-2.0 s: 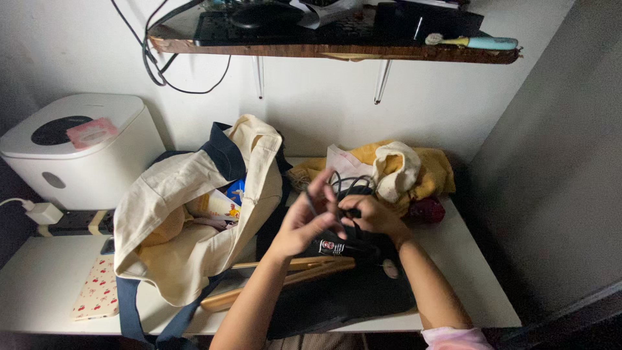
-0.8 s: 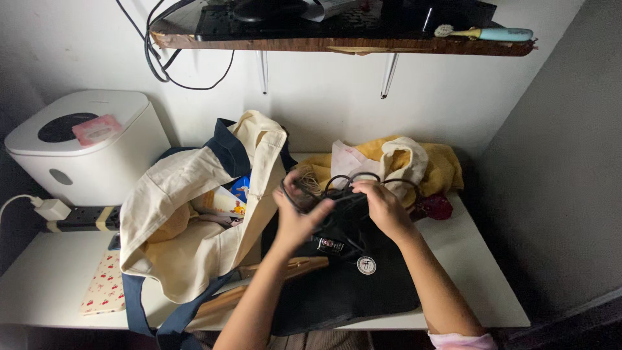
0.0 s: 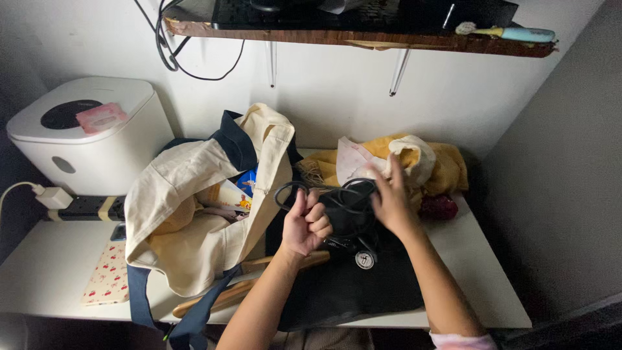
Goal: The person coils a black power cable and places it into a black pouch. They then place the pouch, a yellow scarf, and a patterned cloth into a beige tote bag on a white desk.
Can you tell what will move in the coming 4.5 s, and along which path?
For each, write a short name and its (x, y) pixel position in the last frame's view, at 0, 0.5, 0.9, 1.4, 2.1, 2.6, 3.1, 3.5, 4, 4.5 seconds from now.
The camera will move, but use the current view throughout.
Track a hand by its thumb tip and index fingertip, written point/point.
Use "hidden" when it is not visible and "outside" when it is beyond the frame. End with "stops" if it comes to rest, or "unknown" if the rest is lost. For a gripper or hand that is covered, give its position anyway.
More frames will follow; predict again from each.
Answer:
black power cable: (330, 204) (331, 216) (320, 225) (334, 224) (338, 223) (330, 221) (320, 216) (321, 225) (329, 226) (340, 231)
left hand: (299, 189)/(304, 210) (278, 186)/(287, 203) (274, 186)/(287, 201) (278, 184)/(290, 198) (338, 219)/(337, 211) (349, 236)/(342, 200) (315, 205)/(324, 194) (292, 193)/(290, 188) (290, 188)/(287, 187) (327, 206)/(326, 203)
right hand: (372, 196)/(369, 166) (429, 171)/(430, 177) (343, 244)/(333, 228) (403, 225)/(406, 219) (334, 179)/(342, 171) (326, 179)/(331, 174) (338, 188)/(331, 177) (392, 225)/(388, 218) (465, 158)/(462, 164) (361, 168)/(372, 155)

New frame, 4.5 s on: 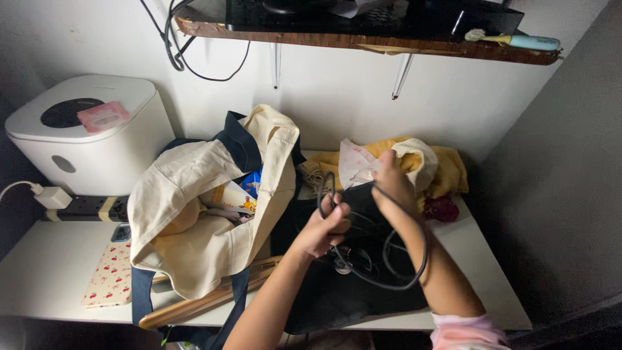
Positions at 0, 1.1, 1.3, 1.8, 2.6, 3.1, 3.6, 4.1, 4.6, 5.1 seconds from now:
black power cable: (350, 233) (336, 238) (332, 232) (331, 229) (327, 219) (314, 220) (319, 229) (336, 231) stops
left hand: (340, 209)/(337, 205) (331, 221)/(336, 206) (334, 202)/(332, 200) (345, 232)/(345, 216) (331, 199)/(334, 194) (302, 192)/(298, 181) (300, 196)/(298, 183) (327, 201)/(344, 206) (360, 232)/(354, 229) (356, 226)/(350, 222)
right hand: (372, 171)/(384, 158) (345, 169)/(342, 151) (338, 194)/(333, 182) (344, 168)/(348, 154) (347, 188)/(336, 174) (355, 274)/(351, 263) (448, 236)/(450, 229) (378, 189)/(393, 186) (337, 173)/(349, 165) (335, 172)/(339, 173)

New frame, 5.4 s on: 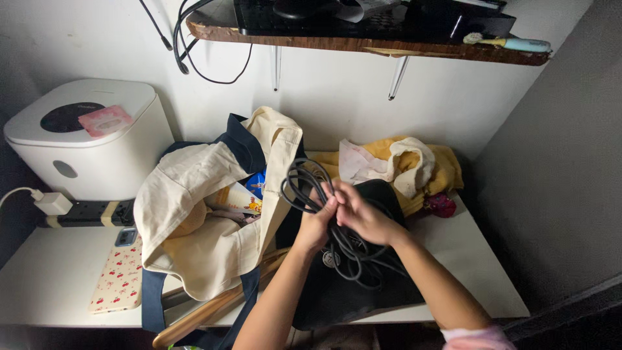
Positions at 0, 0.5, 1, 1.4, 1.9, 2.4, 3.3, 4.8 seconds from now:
black power cable: (330, 219) (319, 224) (338, 226) (342, 225) (338, 219) (316, 219) (330, 218) (341, 221)
left hand: (335, 195)/(334, 190) (311, 192)/(310, 178) (327, 208)/(349, 204) (359, 237)/(361, 214) (362, 219)/(357, 211) (316, 192)/(311, 175) (324, 202)/(342, 194) (358, 224)/(360, 214)
right hand: (337, 214)/(332, 184) (448, 272)/(453, 265) (406, 185)/(406, 181) (348, 165)/(355, 161) (350, 189)/(351, 180) (371, 273)/(352, 243) (397, 195)/(388, 168) (369, 183)/(363, 185)

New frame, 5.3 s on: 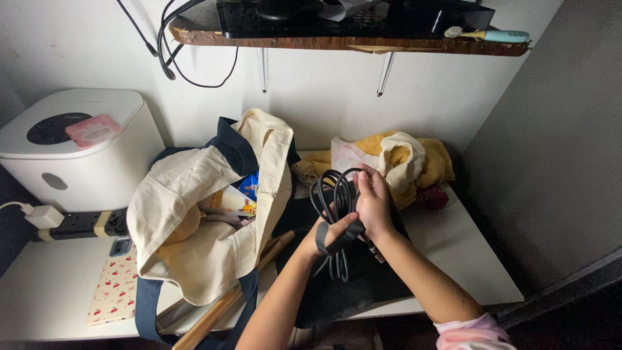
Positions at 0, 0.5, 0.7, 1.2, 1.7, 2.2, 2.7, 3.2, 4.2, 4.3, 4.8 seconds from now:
black power cable: (336, 218) (323, 207) (325, 208) (325, 212) (338, 225) (340, 225) (339, 227) (337, 223) (339, 227) stops
left hand: (354, 216)/(357, 207) (325, 195)/(329, 196) (325, 195)/(332, 198) (319, 194)/(327, 199) (355, 232)/(350, 197) (345, 219)/(345, 200) (351, 215)/(338, 202) (345, 212)/(348, 204) (357, 227)/(356, 218) (359, 225)/(355, 216) (353, 228)/(348, 219)
right hand: (364, 173)/(358, 167) (354, 236)/(347, 215) (351, 228)/(350, 216) (332, 241)/(327, 216) (349, 217)/(352, 213) (370, 213)/(357, 213) (349, 241)/(340, 232) (335, 218)/(335, 211) (350, 212)/(354, 210) (352, 210)/(356, 208) (356, 213)/(356, 203)

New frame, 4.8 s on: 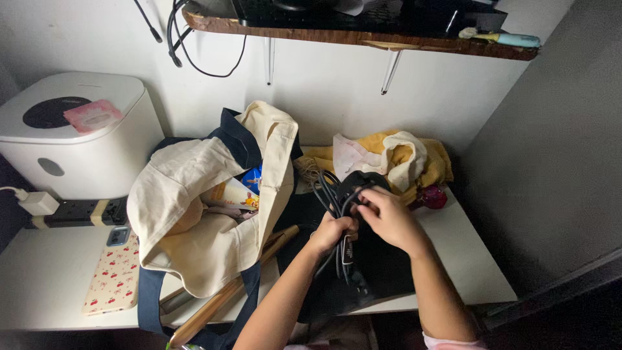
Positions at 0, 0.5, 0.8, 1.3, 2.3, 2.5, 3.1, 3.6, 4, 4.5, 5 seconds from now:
black power cable: (343, 224) (341, 222) (336, 224) (342, 241) (362, 226) (368, 228) (376, 219) (353, 207) (344, 203) (351, 204) (344, 204)
left hand: (355, 225)/(351, 215) (352, 231)/(354, 220) (343, 219)/(346, 198) (358, 237)/(360, 228) (363, 234)/(355, 226) (371, 244)/(360, 238) (370, 241)/(356, 209) (353, 217)/(344, 197) (342, 211)/(335, 191) (347, 213)/(336, 195) (343, 211)/(332, 191)
right hand: (359, 209)/(360, 200) (348, 209)/(346, 203) (370, 227)/(362, 226) (348, 236)/(339, 233) (358, 209)/(365, 210) (364, 218)/(366, 218) (375, 201)/(363, 205) (364, 219)/(361, 220) (370, 217)/(361, 213) (374, 219)/(370, 207) (385, 214)/(383, 210)

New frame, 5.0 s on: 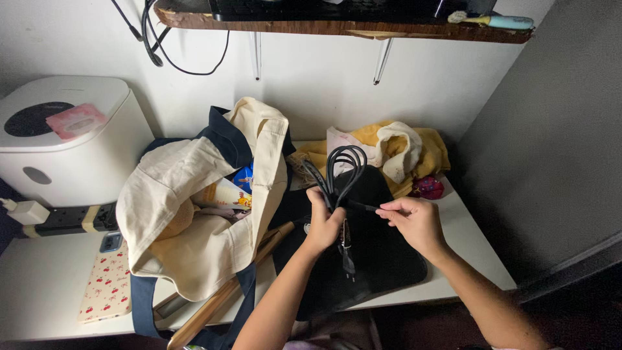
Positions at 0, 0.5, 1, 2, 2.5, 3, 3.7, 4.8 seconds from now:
black power cable: (341, 202) (370, 221) (363, 217) (334, 204) (364, 223) (368, 240) (351, 233) (341, 210)
left hand: (340, 209)/(328, 189) (363, 238)/(360, 207) (356, 231)/(353, 207) (337, 208)/(323, 187) (361, 242)/(374, 214) (366, 248)/(360, 234) (352, 235)/(338, 228) (354, 226)/(355, 214)
right hand: (382, 211)/(381, 207) (383, 187)/(373, 179) (346, 182)/(339, 179) (397, 227)/(394, 224) (369, 214)/(358, 200) (354, 210)/(348, 207) (340, 202)/(337, 200) (371, 228)/(366, 225)

